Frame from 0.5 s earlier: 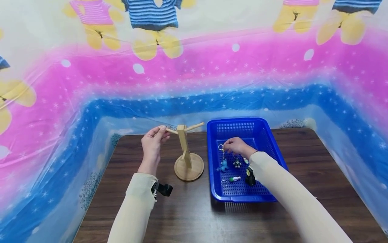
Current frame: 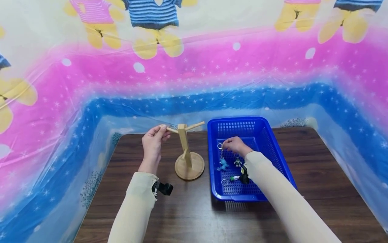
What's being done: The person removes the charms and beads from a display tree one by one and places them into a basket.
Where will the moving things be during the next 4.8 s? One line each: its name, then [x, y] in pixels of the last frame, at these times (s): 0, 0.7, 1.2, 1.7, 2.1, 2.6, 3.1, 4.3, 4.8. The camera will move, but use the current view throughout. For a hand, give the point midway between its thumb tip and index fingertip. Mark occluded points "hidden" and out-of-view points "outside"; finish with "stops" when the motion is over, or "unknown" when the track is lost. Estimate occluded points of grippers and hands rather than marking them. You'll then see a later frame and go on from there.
left hand: [164, 125] [164, 125] [164, 125] [164, 125] [164, 125] [164, 125] [164, 125] [165, 124] [169, 120]
right hand: [218, 146] [217, 149] [217, 152] [217, 154] [217, 154] [218, 154] [218, 142] [199, 128] [196, 135]

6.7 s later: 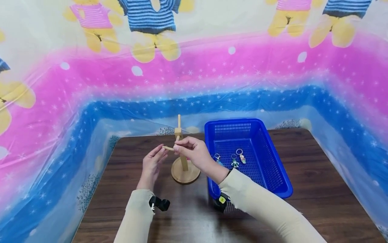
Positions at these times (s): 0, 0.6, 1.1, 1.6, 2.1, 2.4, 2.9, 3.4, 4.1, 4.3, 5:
right hand: [173, 144] [172, 144] [197, 133] [192, 146] [190, 145] [185, 147] [184, 148] [184, 147] [187, 148] [188, 147] [191, 147]

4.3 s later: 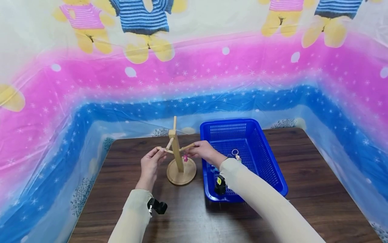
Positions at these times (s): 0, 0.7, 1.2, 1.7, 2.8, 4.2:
pink charm keychain: [186, 158] [189, 157] [193, 155] [198, 152] [215, 143] [221, 160]
right hand: [183, 149] [186, 148] [191, 146] [196, 143] [213, 133] [218, 152]

